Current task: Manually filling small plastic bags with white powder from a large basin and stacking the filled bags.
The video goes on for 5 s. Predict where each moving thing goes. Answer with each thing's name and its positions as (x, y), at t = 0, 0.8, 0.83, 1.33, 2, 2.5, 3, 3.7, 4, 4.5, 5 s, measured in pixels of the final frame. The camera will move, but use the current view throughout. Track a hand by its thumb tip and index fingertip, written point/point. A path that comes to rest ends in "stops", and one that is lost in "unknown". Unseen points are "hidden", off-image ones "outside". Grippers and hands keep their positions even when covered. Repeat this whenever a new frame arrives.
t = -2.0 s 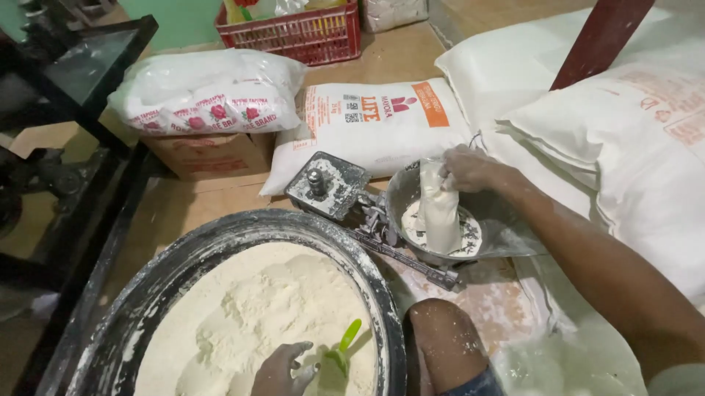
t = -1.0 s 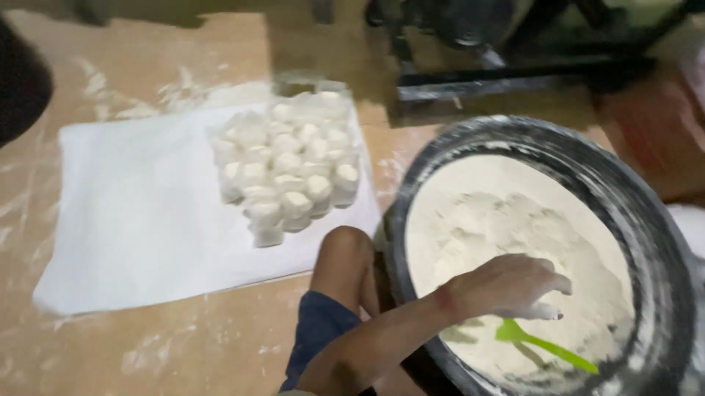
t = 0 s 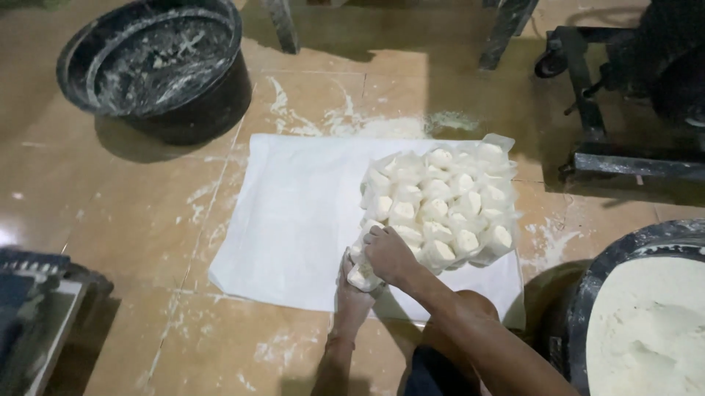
small filled bags of white powder: (365, 264) (380, 254) (381, 254) (374, 257) (378, 250) hidden hidden hidden hidden hidden hidden
left hand: (385, 287)/(348, 251) (384, 283)/(365, 238) (384, 283)/(365, 238) (380, 279)/(358, 244) (378, 287)/(353, 246) unknown
right hand: (373, 256)/(373, 255) (401, 220)/(404, 221) (403, 218)/(405, 219) (555, 232)/(549, 211) outside outside outside outside outside unknown

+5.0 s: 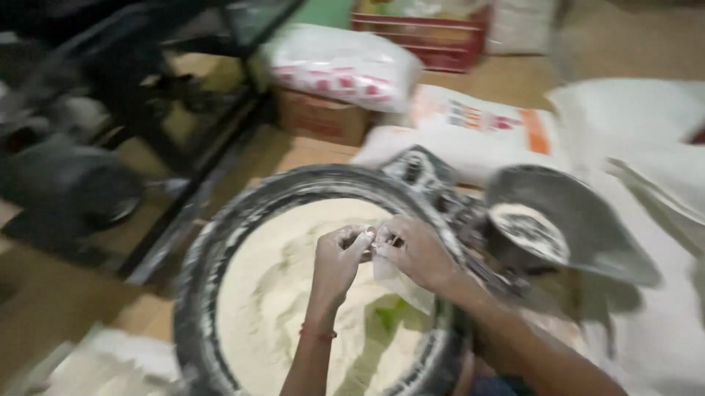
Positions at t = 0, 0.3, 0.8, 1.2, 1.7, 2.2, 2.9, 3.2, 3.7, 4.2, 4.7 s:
green plastic scoop: (390, 316) (390, 316) (390, 316) (395, 323) (374, 216) (376, 271) (403, 257) (398, 260) (382, 267) hidden hidden
small clear plastic bag: (394, 270) (316, 250) (301, 248) (296, 253) (283, 265) (305, 267) (360, 269) (369, 269) (375, 272) (363, 275) (351, 273)
left hand: (370, 236)/(374, 233) (299, 241)/(305, 240) (295, 259)/(295, 252) (287, 251)/(284, 248) (277, 253)/(277, 251) (303, 268)/(306, 249) (359, 277)/(357, 255) (370, 281)/(364, 265) (379, 287)/(371, 265) (358, 280)/(356, 246) (346, 273)/(343, 248)
right hand: (380, 247)/(387, 241) (317, 241)/(323, 240) (312, 241)/(320, 237) (407, 314)/(410, 311) (406, 232)/(413, 237) (400, 264)/(414, 270) (432, 249)/(451, 261) (421, 260)/(433, 261) (390, 260)/(398, 265) (379, 272)/(388, 274) (365, 259)/(374, 268)

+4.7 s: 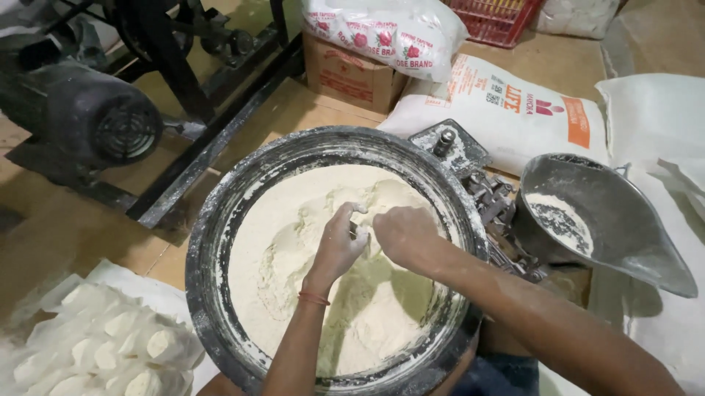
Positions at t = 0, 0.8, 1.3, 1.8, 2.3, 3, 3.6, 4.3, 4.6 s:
green plastic scoop: hidden (390, 217) (403, 273) (382, 239) hidden hidden (393, 240) (356, 223) (374, 272)
small clear plastic bag: (368, 236) (362, 241) (349, 247) (354, 247) (360, 253) (346, 248) (353, 249) (344, 247) (341, 251)
left hand: (363, 236)/(363, 211) (350, 239)/(354, 236) (350, 247)/(348, 228) (353, 256)/(350, 234) (373, 237)/(367, 231) (344, 254)/(339, 231) (348, 258)/(348, 232) (342, 253)/(334, 228) (337, 255)/(334, 228)
right hand: (385, 225)/(393, 235) (401, 205)/(409, 212) (423, 267)/(423, 263) (413, 233)/(422, 238) (360, 227)/(370, 238) (407, 288)/(405, 284) (418, 236)/(426, 232) (392, 231)/(394, 239) (396, 264)/(397, 271)

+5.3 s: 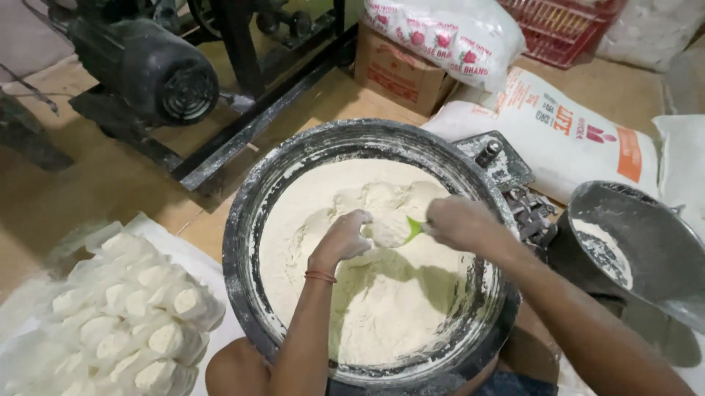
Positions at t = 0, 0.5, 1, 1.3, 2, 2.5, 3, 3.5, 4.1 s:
green plastic scoop: (408, 229) (406, 245) (404, 260) (414, 269) stops
small clear plastic bag: (372, 238) (375, 229) (371, 237) (368, 241) (379, 246) (384, 243) (398, 235) (624, 192) (598, 219)
left hand: (370, 243)/(373, 219) (368, 243)/(370, 217) (366, 239)/(366, 217) (361, 240)/(363, 224) (369, 236)/(372, 227) (380, 236)/(383, 228) (368, 218)/(373, 209) (351, 224)/(346, 217) (336, 233)/(329, 225)
right hand: (433, 232)/(443, 236) (385, 213)/(394, 226) (412, 230)/(401, 224) (389, 230)/(392, 226) (397, 243)/(403, 246) (408, 248)/(413, 247) (429, 229)/(432, 230) (663, 180)/(671, 182) (648, 218)/(650, 215)

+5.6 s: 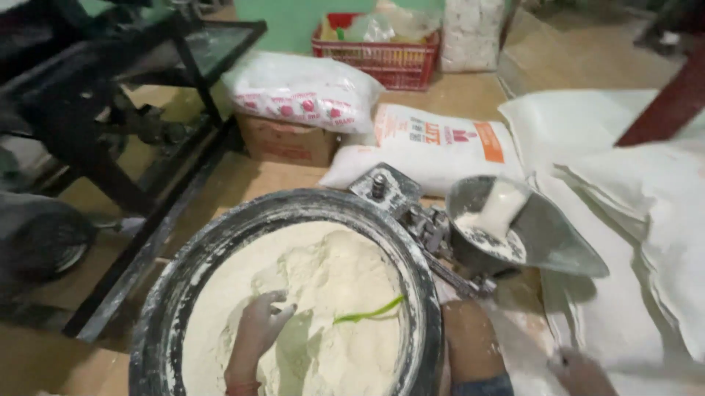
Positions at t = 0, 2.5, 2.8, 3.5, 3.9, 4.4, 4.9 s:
small clear plastic bag: hidden (207, 284) (219, 285) (283, 262) (291, 238) (291, 249) (273, 270)
left hand: (292, 311)/(284, 299) (197, 282)/(201, 280) (207, 280)/(214, 278) (280, 283)/(267, 278) (267, 280)/(269, 276) (263, 272)/(264, 272) (275, 269)/(271, 276)

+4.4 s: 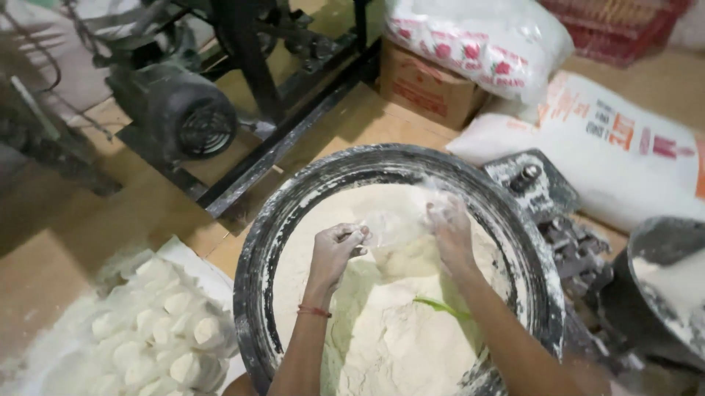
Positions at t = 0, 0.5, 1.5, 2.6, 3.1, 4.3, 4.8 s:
green plastic scoop: (445, 309) (445, 309) (450, 311) (432, 285) (492, 289) hidden hidden
small clear plastic bag: (399, 220) (376, 236) (348, 231) (377, 227) (413, 263) (418, 273) (417, 283)
left hand: (364, 232)/(364, 232) (380, 238)/(373, 242) (352, 238)/(350, 237) (381, 250)/(382, 245) (407, 271)/(415, 251) (410, 289)/(412, 263) (430, 287)/(423, 268)
right hand: (431, 209)/(442, 199) (385, 245)/(386, 245) (452, 294)/(450, 284) (455, 281)/(467, 292) (510, 283)/(531, 307) (448, 277)/(455, 279) (416, 264)/(424, 270)

